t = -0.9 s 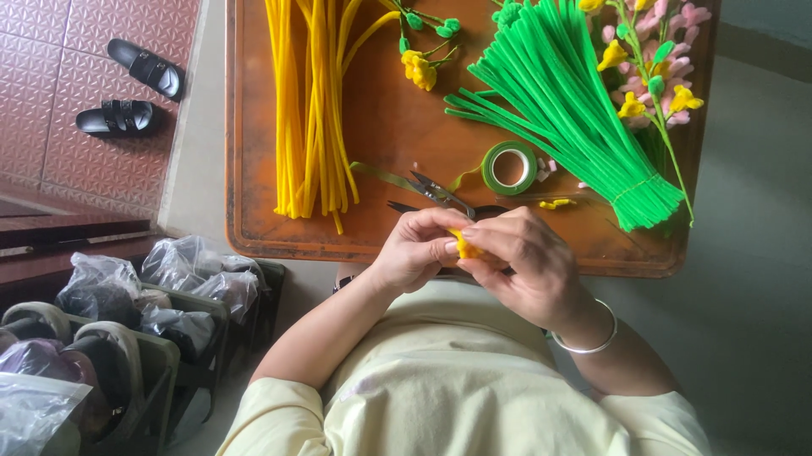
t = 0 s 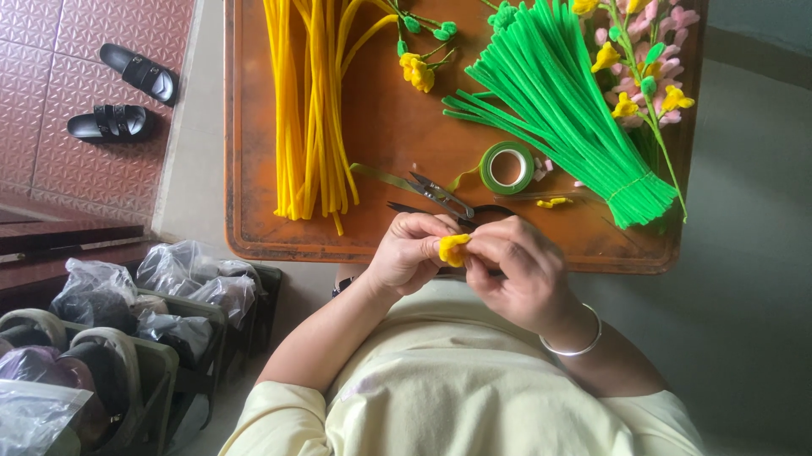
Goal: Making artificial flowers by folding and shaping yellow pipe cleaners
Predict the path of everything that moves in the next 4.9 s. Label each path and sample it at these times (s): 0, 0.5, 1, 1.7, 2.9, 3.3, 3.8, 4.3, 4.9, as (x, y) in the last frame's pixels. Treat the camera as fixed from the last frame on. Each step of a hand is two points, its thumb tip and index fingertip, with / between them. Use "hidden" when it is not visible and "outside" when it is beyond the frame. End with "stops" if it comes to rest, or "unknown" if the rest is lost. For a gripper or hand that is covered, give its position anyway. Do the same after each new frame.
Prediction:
yellow pipe cleaner flower: (453, 248) (442, 232) (288, 166) (371, 148) (129, 70) (308, 101) (377, 144) (411, 165) (413, 163)
green floral tape roll: (506, 167) (506, 167) (506, 167) (506, 167) (499, 156) (508, 131) stops
small metal thread snips: (441, 196) (441, 196) (437, 189) (433, 180) (427, 181) (427, 181) (427, 181) hidden hidden
left hand: (446, 243)/(451, 234) (440, 240)/(450, 207) (290, 175)/(281, 147) (372, 143)/(373, 128) (121, 64)/(128, 50) (314, 110)/(332, 84) (384, 156)/(379, 121) (425, 176)/(413, 149) (428, 169)/(402, 114)
right hand: (465, 252)/(466, 245) (457, 238)/(452, 228) (371, 165)/(363, 142) (454, 203)/(453, 184) (484, 164)/(500, 133) (425, 146)/(420, 107) (438, 144)/(444, 137) (432, 172)/(435, 137) (433, 165)/(432, 153)

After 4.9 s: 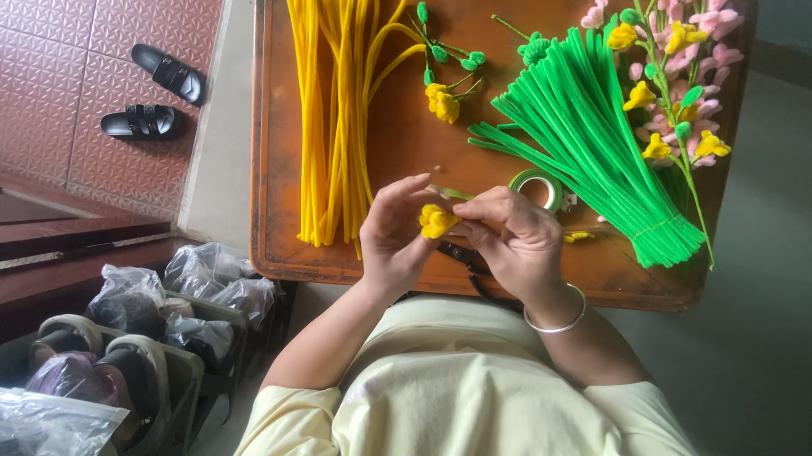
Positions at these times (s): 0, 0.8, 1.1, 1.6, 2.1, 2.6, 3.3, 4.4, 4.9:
yellow pipe cleaner flower: (436, 220) (434, 220) (436, 225) (435, 225) (436, 224) (440, 229) (434, 216) (437, 207) (437, 201)
left hand: (450, 225)/(428, 173) (445, 209)/(445, 202) (454, 221)/(453, 209) (447, 246)/(444, 214) (438, 234)/(442, 223) (443, 237)/(444, 230) (447, 233)/(445, 226) (451, 222)/(443, 227) (452, 216)/(447, 219)
right hand: (456, 222)/(456, 212) (448, 222)/(455, 223) (448, 229)/(462, 217) (451, 230)/(454, 217) (443, 237)/(448, 219) (450, 239)/(455, 223) (448, 228)/(451, 228) (460, 217)/(453, 220) (464, 216)/(450, 216)

